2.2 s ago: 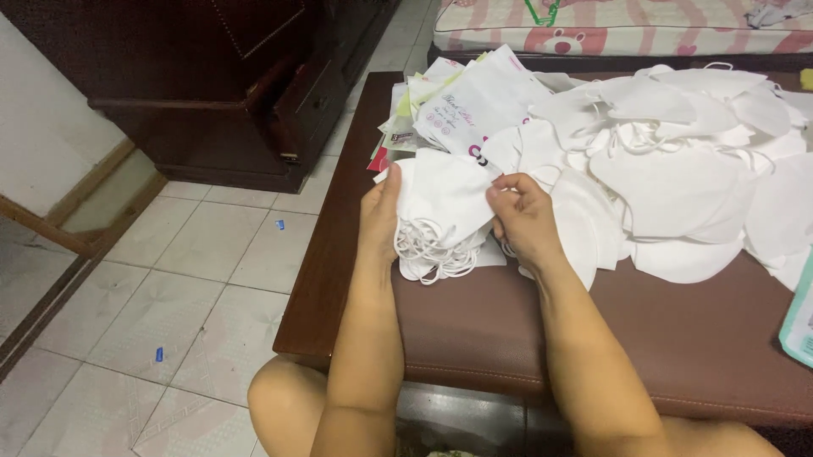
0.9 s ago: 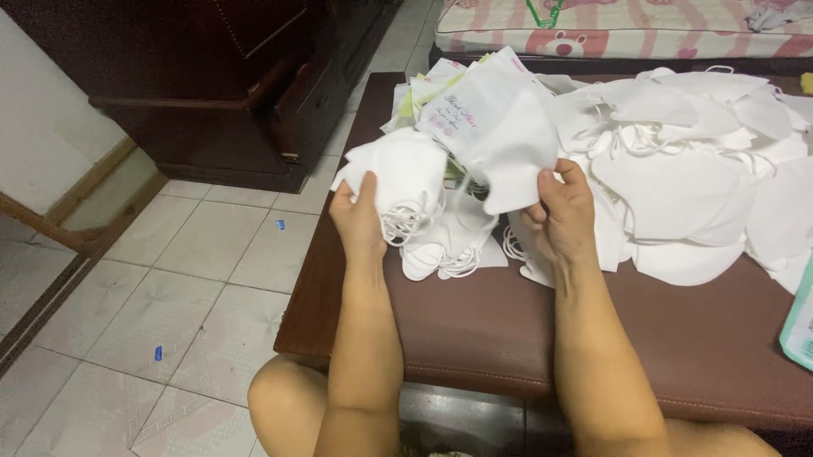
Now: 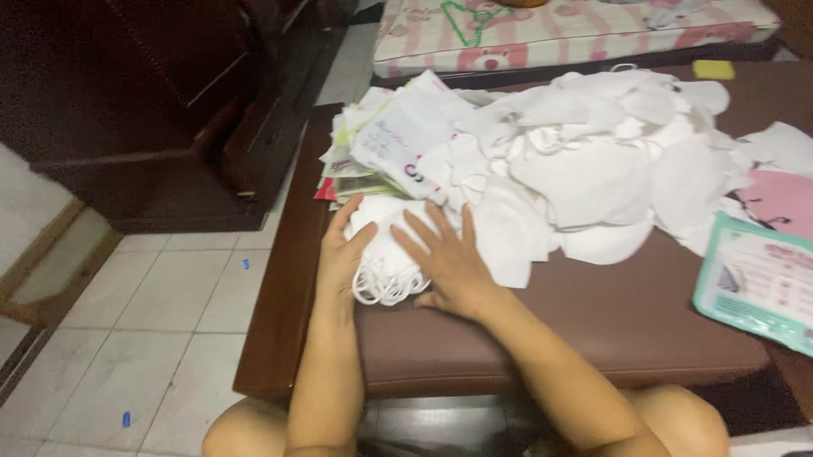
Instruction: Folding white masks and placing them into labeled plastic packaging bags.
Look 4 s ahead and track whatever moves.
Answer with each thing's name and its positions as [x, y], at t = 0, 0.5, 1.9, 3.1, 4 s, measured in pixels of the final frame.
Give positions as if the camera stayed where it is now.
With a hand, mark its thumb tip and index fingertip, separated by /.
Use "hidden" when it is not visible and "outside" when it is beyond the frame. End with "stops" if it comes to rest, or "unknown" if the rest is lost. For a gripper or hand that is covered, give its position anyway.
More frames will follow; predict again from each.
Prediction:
stack of folded white masks: [391, 248] [396, 270] [415, 273] [403, 264] [423, 184]
left hand: [380, 226]/[360, 197] [408, 336]/[371, 286] [433, 291]/[394, 253] [395, 288]/[392, 231] [405, 196]/[391, 153]
right hand: [425, 307]/[393, 231] [416, 288]/[420, 260] [430, 300]/[436, 269] [409, 288]/[409, 263] [430, 204]/[446, 193]

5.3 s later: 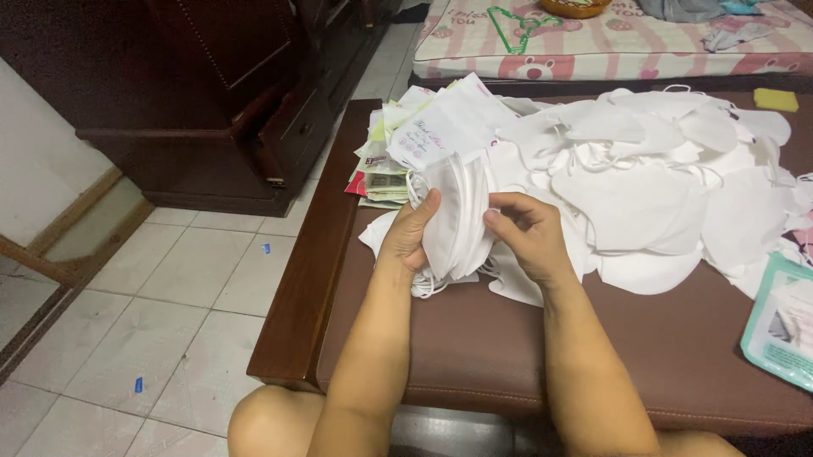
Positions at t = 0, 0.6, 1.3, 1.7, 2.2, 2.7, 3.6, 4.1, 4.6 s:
right hand: [485, 215]/[484, 201] [490, 214]/[491, 195] [490, 209]/[503, 168] [481, 219]/[483, 202] [494, 208]/[489, 187] [499, 202]/[503, 165] [487, 211]/[484, 190] [489, 210]/[496, 172] [484, 216]/[485, 190]

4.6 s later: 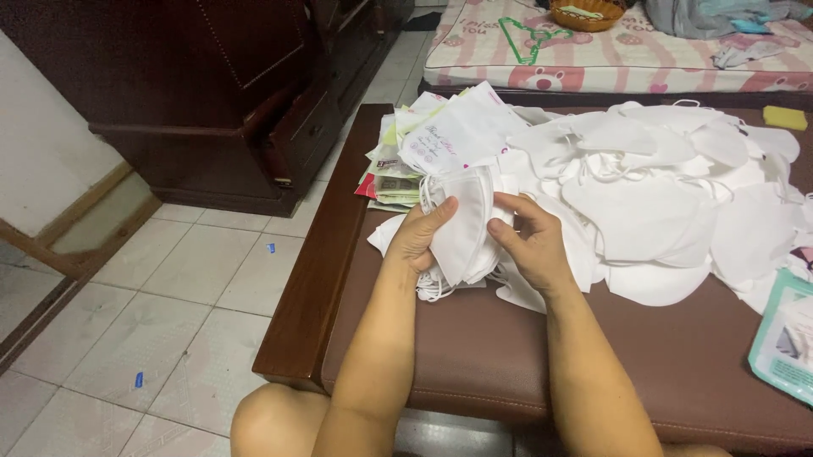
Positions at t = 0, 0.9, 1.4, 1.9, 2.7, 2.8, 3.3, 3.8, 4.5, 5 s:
stack of folded white masks: [462, 225] [464, 225] [473, 224] [535, 168] [576, 165] [574, 165] [572, 166] [575, 168] [573, 168] [566, 172]
few folded white masks: hidden hidden hidden [479, 233] [475, 266] stops
9A MASK plastic bag: [461, 133] [461, 133] [461, 133] [461, 133] [461, 133] [461, 133] [461, 139] [431, 152] [400, 154] [385, 269]
left hand: [453, 202]/[457, 193] [453, 201]/[456, 192] [463, 205]/[460, 197] [466, 217]/[449, 191] [471, 214]/[460, 204] [471, 212]/[460, 203] [483, 209]/[468, 199] [405, 183]/[398, 189] [378, 183]/[377, 182] [317, 253]/[297, 231]
right hand: [494, 223]/[495, 197] [504, 211]/[495, 189] [483, 221]/[540, 157] [540, 192]/[576, 161] [594, 181]/[627, 170] [590, 181]/[623, 169] [588, 180]/[618, 169] [589, 181]/[620, 169] [589, 181]/[617, 169] [582, 191]/[600, 170]

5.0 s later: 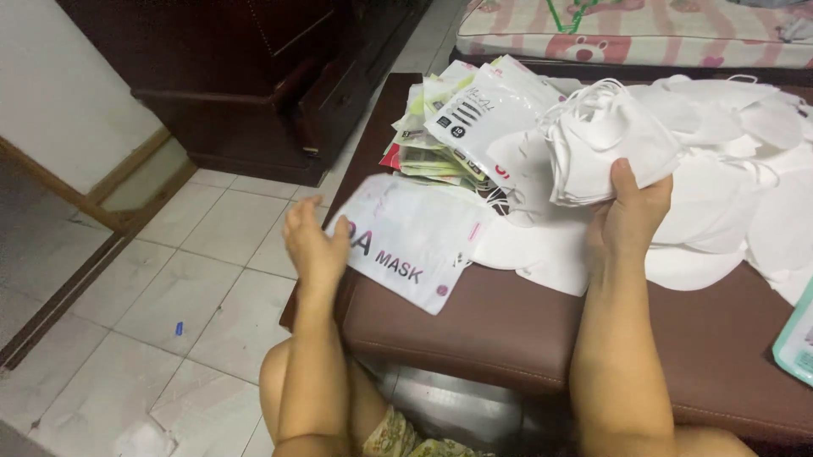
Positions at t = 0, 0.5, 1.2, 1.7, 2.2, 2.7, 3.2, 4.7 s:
stack of folded white masks: [607, 146] [591, 147] [569, 160] [485, 270] [461, 316] [474, 310] [448, 240] [434, 205]
9A MASK plastic bag: [409, 241] [402, 244] [389, 231] [382, 227] [379, 234] [397, 238] [365, 222] [419, 208]
left hand: [341, 223]/[322, 200] [456, 284]/[433, 241] [414, 258]/[417, 248] [413, 258]/[416, 243] [417, 254]/[429, 243] [409, 248]/[417, 228] [393, 224]/[393, 211] [454, 241]/[458, 220]
right hand: [623, 167]/[646, 144] [607, 160]/[642, 147] [586, 167]/[613, 148] [495, 253]/[488, 224] [462, 295]/[437, 282] [477, 286]/[447, 268] [464, 228]/[467, 201] [470, 212]/[472, 211]

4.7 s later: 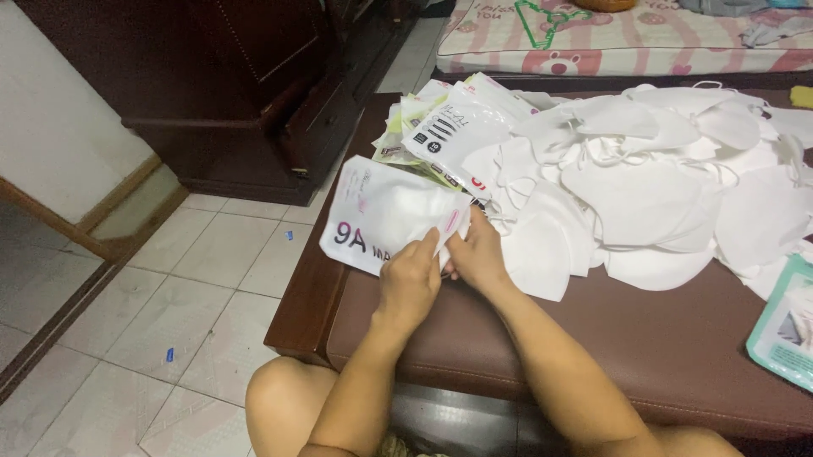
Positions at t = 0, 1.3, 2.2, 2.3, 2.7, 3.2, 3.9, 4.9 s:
stack of folded white masks: [413, 218] [414, 221] [462, 212] [454, 210] [445, 237] [432, 276] [467, 232] [436, 273]
9A MASK plastic bag: [395, 221] [394, 218] [450, 217] [443, 222] [438, 197] [437, 243] [483, 213] [442, 245]
left hand: [432, 252]/[435, 231] [467, 271]/[476, 254] [470, 243]/[494, 228] [468, 249]/[486, 238] [396, 232]/[401, 214] [406, 247]/[405, 241] [459, 269]/[449, 249] [418, 227]/[412, 221]
right hand: [447, 223]/[450, 222] [437, 244]/[433, 237] [465, 213]/[460, 203] [475, 206]/[469, 196] [516, 205]/[533, 169] [489, 243]/[481, 221] [550, 185]/[538, 188] [465, 270]/[465, 238]

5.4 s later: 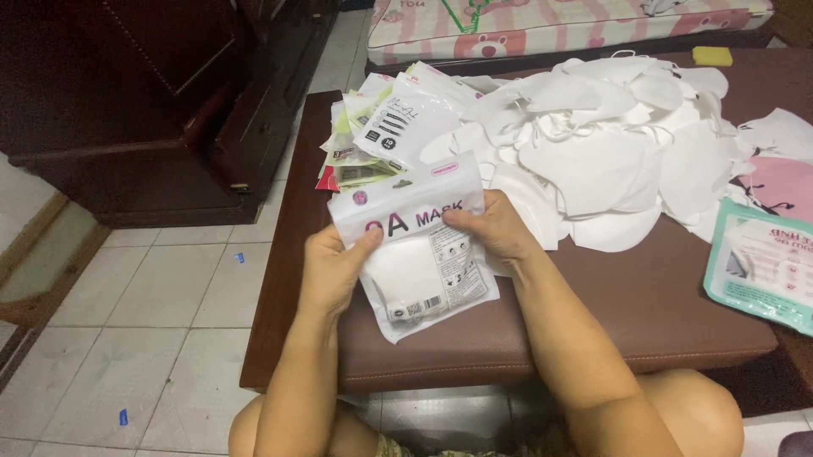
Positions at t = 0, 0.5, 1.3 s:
stack of folded white masks: [406, 270] [412, 258] [748, 197]
9A MASK plastic bag: [414, 246] [410, 233] [784, 187]
left hand: [382, 232]/[376, 228] [385, 227]/[380, 223] [379, 221]/[375, 194]
right hand: [445, 221]/[444, 209] [446, 230]/[449, 208] [807, 241]/[811, 223]

